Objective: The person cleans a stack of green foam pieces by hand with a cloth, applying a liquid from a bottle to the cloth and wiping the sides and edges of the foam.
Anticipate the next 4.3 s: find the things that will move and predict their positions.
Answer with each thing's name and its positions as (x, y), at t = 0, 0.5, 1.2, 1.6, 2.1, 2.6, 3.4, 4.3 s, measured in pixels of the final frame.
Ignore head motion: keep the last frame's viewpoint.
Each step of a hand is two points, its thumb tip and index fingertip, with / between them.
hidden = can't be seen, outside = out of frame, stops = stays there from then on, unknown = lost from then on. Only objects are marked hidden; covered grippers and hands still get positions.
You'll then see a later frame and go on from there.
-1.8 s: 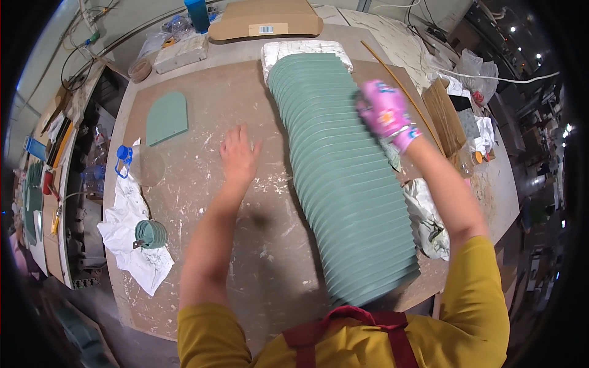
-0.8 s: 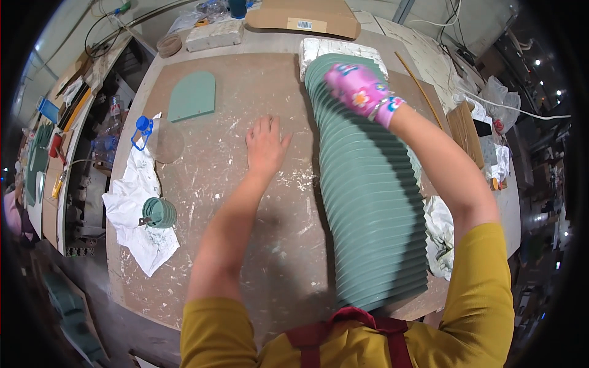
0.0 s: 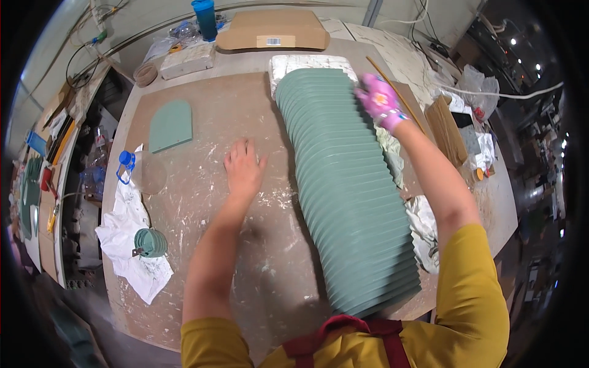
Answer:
right hand: (356, 92)/(359, 87) (357, 84)/(359, 78) (321, 86)/(322, 82) (282, 99)/(282, 96) (319, 77)/(321, 81) (346, 68)/(346, 66) (270, 99)/(267, 96) (301, 74)/(303, 69)

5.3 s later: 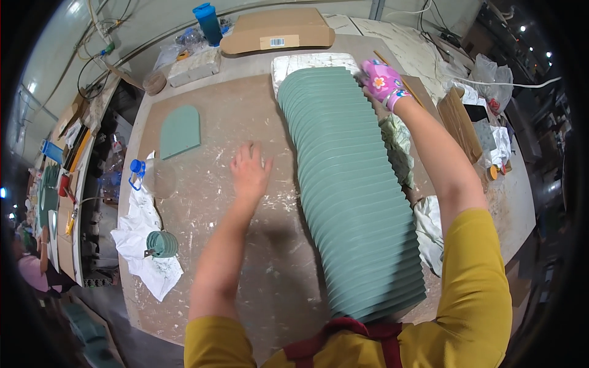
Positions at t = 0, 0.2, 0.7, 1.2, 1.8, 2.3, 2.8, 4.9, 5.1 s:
right hand: (368, 78)/(370, 72) (359, 72)/(358, 65) (366, 75)/(367, 70) (372, 80)/(372, 73) (376, 87)/(374, 77) (382, 98)/(384, 91) (361, 84)/(362, 78) (327, 77)/(327, 75) (358, 82)/(358, 80)

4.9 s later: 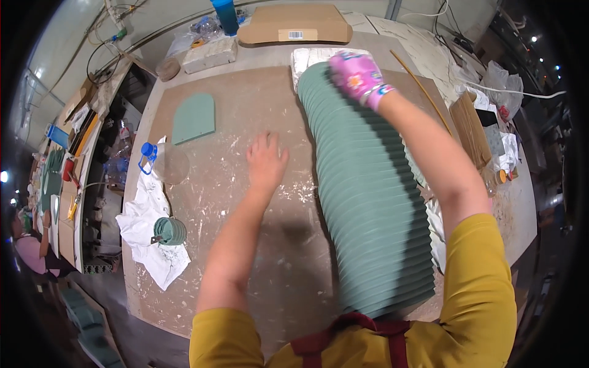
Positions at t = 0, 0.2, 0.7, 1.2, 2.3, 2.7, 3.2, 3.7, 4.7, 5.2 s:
small gray sanding sponge: hidden hidden hidden hidden (428, 131) (434, 136) (398, 124) (409, 125) (401, 121) (397, 118)
left hand: (283, 149)/(274, 133) (283, 148)/(274, 132) (281, 149)/(273, 133) (279, 148)/(271, 133) (280, 146)/(273, 130) (278, 195)/(279, 191) (333, 322)/(316, 287) (347, 328)/(327, 285) (344, 324)/(330, 288) (344, 323)/(329, 288)
right hand: (343, 71)/(343, 69) (374, 78)/(374, 76) (382, 88)/(381, 82) (389, 91)/(385, 83) (426, 132)/(426, 122) (422, 136)/(424, 120) (400, 123)/(401, 111) (403, 126)/(405, 114) (336, 179)/(331, 171) (399, 119)/(400, 109)

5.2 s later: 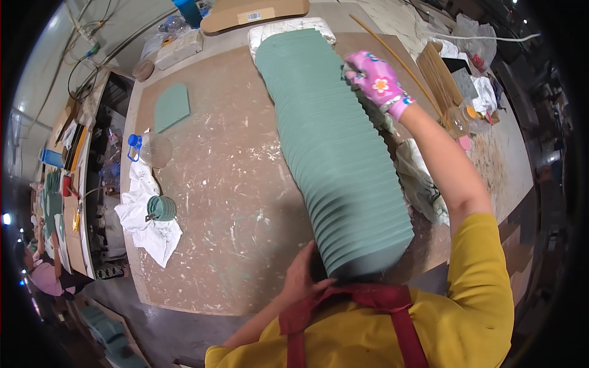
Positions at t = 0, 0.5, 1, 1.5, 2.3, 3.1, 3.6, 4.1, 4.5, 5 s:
stained white wiping cloth: (421, 180) (421, 180) (421, 180) (421, 180) (421, 180) (421, 180) (422, 173) (324, 267) (391, 215) (325, 245)
small gray sanding sponge: (347, 70) (364, 98) (384, 138) (428, 178) (400, 220) (172, 229) (175, 238) stops
left hand: (333, 277)/(310, 242) (332, 277)/(309, 240) (332, 273)/(311, 235) (327, 267)/(307, 230) (344, 258)/(309, 225) (274, 297)/(269, 284) (341, 265)/(305, 238) (341, 247)/(332, 230) (355, 253)/(310, 224) (349, 247)/(319, 223)
right hand: (353, 72)/(353, 62) (352, 139)/(346, 125) (378, 144)/(379, 128) (418, 181)/(423, 161) (397, 227)/(399, 197) (182, 234)/(178, 223) (427, 179)/(436, 157) (333, 274)/(328, 268) (415, 214)/(413, 202) (332, 256)/(329, 252)

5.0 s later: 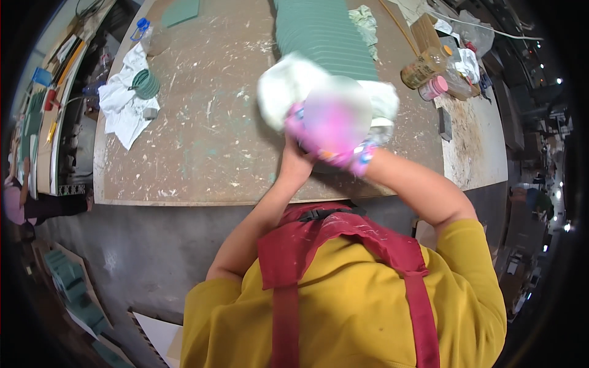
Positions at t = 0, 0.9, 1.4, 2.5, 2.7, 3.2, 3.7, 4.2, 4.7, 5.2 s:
stained white wiping cloth: (308, 90) (322, 95) (345, 104) (349, 95) (372, 105) (393, 107) (359, 77) (383, 96) (352, 79) (335, 74)
left hand: (324, 147)/(298, 118) (330, 144)/(305, 117) (330, 147)/(303, 108) (330, 144)/(300, 111) (328, 149)/(290, 116) (330, 149)/(292, 115) (327, 155)/(291, 119) (327, 156)/(290, 119) (334, 157)/(294, 118) (337, 156)/(292, 118)
right hand: (309, 129)/(307, 124) (319, 135)/(310, 126) (321, 149)/(313, 140) (316, 128)/(312, 114) (374, 114)/(377, 107) (397, 117)/(387, 104) (357, 121)/(348, 111) (393, 126)/(387, 119) (363, 122)/(355, 109) (361, 101)/(351, 84)

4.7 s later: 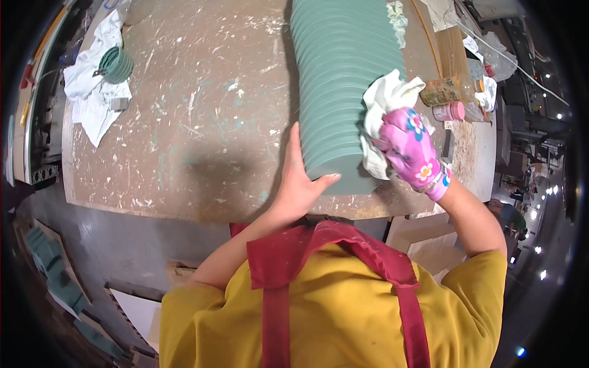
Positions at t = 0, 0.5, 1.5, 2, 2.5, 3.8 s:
stained white wiping cloth: (387, 110) (379, 101) (398, 101) (388, 84) (388, 100) (333, 68)
left hand: (333, 176)/(293, 123) (338, 177)/(292, 123) (336, 172)/(294, 122) (336, 174)/(294, 123) (333, 163)/(289, 102) (330, 172)/(298, 123)
right hand: (378, 150)/(374, 136) (384, 128)/(376, 106) (394, 115)/(395, 98) (373, 123)/(372, 105) (405, 106)/(407, 93) (282, 119)/(276, 107)

